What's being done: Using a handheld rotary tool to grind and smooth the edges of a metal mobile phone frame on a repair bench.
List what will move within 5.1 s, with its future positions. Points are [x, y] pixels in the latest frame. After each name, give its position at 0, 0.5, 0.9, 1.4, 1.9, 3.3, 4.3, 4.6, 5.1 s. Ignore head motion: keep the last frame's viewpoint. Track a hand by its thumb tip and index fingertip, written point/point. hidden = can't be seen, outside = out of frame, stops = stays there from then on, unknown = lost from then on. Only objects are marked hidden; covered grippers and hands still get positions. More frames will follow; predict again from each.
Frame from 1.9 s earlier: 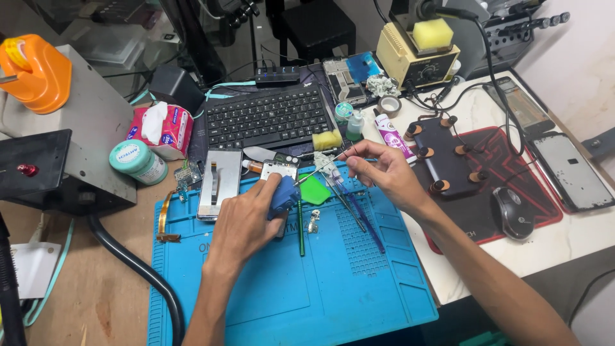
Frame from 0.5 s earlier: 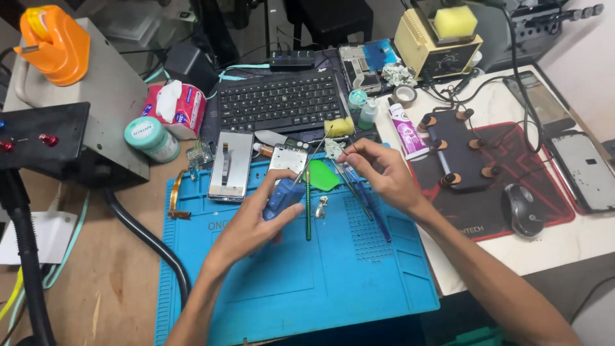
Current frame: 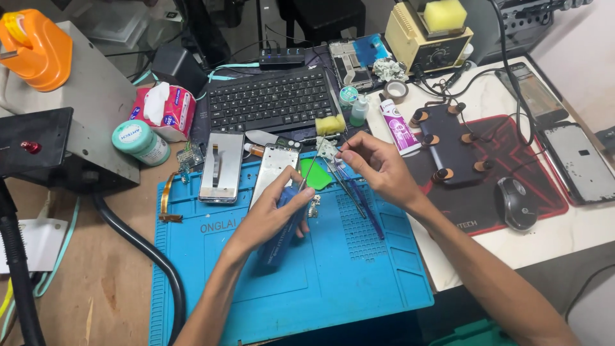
blue handheld rotary tool: [283, 229] [283, 237] [290, 240] [291, 241] [290, 242] [288, 244] [289, 236] stops
black tweezers: [354, 150] [351, 149] [354, 151] [355, 150] [356, 153] [356, 156] [362, 164] [364, 166] [376, 147]
left hand: [315, 190]/[310, 193] [325, 190]/[326, 193] [339, 158]/[337, 180] [340, 154]/[338, 187] [340, 156]/[342, 187] [341, 158]/[337, 194] [344, 160]/[341, 187] [345, 160]/[343, 187] [341, 156]/[333, 187]
right hand: [342, 150]/[337, 153] [342, 154]/[334, 150] [342, 156]/[333, 145] [348, 157]/[348, 152] [350, 155]/[352, 150] [348, 159]/[349, 155] [355, 164]/[358, 161] [354, 166]/[356, 162] [365, 147]/[366, 143]

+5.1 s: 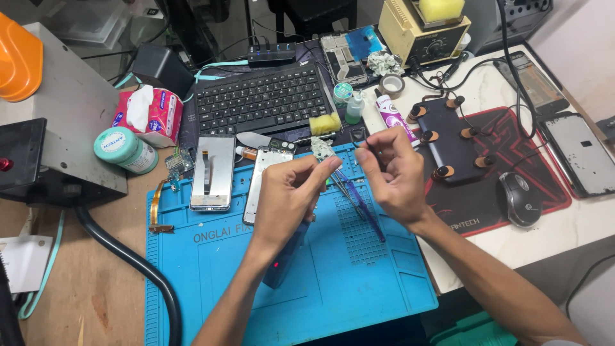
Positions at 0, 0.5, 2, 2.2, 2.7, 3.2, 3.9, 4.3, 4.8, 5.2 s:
blue handheld rotary tool: [287, 253] [286, 256] [216, 171] [218, 170] [182, 171] [201, 181] [230, 199] [285, 210] [323, 186] [331, 171]
metal phone frame: [258, 181] [258, 181] [258, 181] [258, 181] [258, 181] [258, 181] [258, 181] [258, 181] [258, 181] [276, 183]
black tweezers: [373, 151] [369, 154] [346, 180] [348, 184] [357, 188] [361, 153] [351, 171] [351, 171] [351, 171] hidden
left hand: [336, 163]/[330, 196] [345, 194]/[345, 195] [271, 169]/[297, 160] [273, 168]/[295, 160] [235, 156]/[260, 146] [239, 161]/[262, 148] [210, 158]/[203, 136] [273, 178]/[274, 151] [275, 195]/[281, 137] [282, 173]/[260, 144]
right hand: [361, 150]/[363, 147] [346, 163]/[345, 160] [332, 194]/[335, 185] [333, 197]/[335, 191] [340, 194]/[344, 186] [352, 150]/[353, 147] [335, 157]/[334, 136] [295, 243]/[287, 179] [309, 210]/[308, 162] [314, 190]/[320, 154]

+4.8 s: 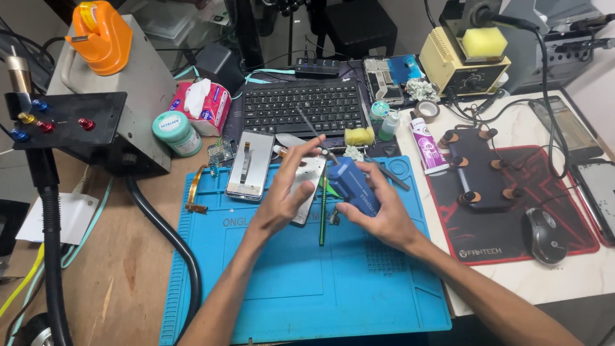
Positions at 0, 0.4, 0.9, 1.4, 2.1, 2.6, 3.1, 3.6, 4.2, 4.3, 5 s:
blue handheld rotary tool: [355, 188] [364, 175] [363, 175] [367, 173] [355, 167] [354, 183] [363, 178] stops
metal phone frame: [307, 183] [308, 181] [305, 181] [295, 182] [282, 180] [279, 178] [283, 180] [282, 178] [283, 182] stops
left hand: [317, 184]/[324, 138] [315, 173]/[300, 144] [313, 178]/[298, 142] [302, 161]/[299, 149] [277, 145]/[284, 128] [290, 153]/[286, 128] [299, 160]/[296, 131] [299, 160]/[297, 130] [300, 162]/[301, 133] [300, 162]/[302, 134] [302, 165]/[310, 140]
right hand: [339, 208]/[344, 165] [347, 190]/[356, 159] [347, 190]/[355, 158] [352, 187]/[357, 161] [345, 171]/[345, 164] [340, 195]/[346, 167] [348, 191]/[358, 166] stops

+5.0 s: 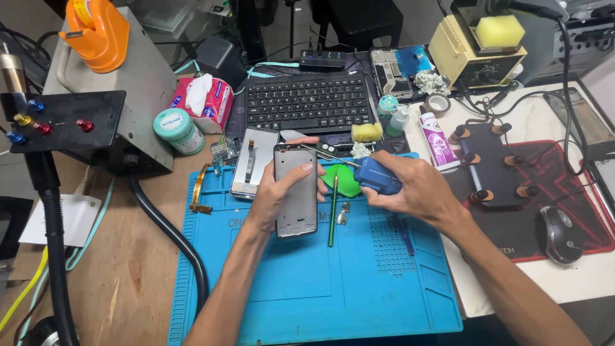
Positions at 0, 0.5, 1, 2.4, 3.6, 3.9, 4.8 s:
metal phone frame: [296, 190] [297, 191] [298, 193] [303, 196] stops
left hand: [312, 166]/[319, 139] [315, 167]/[323, 140] [318, 168]/[326, 143] [326, 172]/[331, 149] stops

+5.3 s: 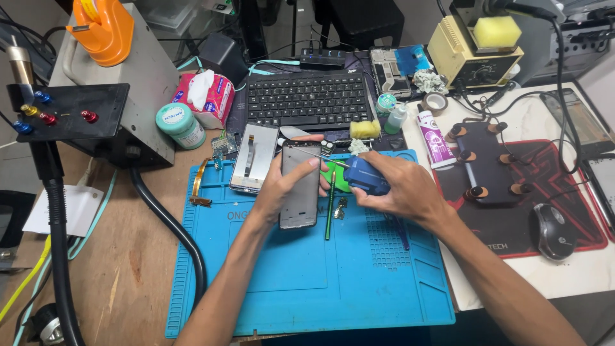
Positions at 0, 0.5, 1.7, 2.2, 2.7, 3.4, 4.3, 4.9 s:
blue handheld rotary tool: [367, 177] [374, 165] [366, 160] [344, 169] [347, 171] [345, 174] [346, 174] [359, 167]
metal phone frame: [300, 185] [302, 172] [303, 171] [291, 165] [295, 165] [297, 168] [298, 167] [304, 177]
left hand: [318, 160]/[324, 138] [308, 141]/[321, 124] [287, 131]/[325, 125] [303, 137]/[303, 114] [305, 136]/[305, 114] [309, 137]/[311, 117] [309, 138]/[312, 118] [322, 149]/[332, 139]
right hand: [351, 190]/[358, 160] [359, 177]/[370, 150] [350, 174]/[360, 145] [329, 183]/[339, 156] [329, 184]/[341, 159] [327, 186]/[339, 162] [328, 187]/[339, 161] [343, 182]/[352, 153]

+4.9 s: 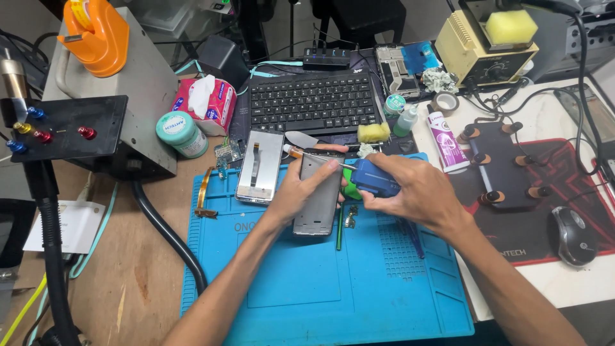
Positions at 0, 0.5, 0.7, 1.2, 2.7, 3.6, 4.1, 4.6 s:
metal phone frame: [318, 193] [314, 188] [311, 186] [311, 186] [297, 172] stops
left hand: [337, 164]/[346, 150] [324, 156]/[336, 141] [320, 154]/[332, 138] [319, 151]/[331, 135] [305, 149]/[312, 148] [304, 149]/[313, 149] [302, 150]/[312, 149] [287, 152]/[306, 149]

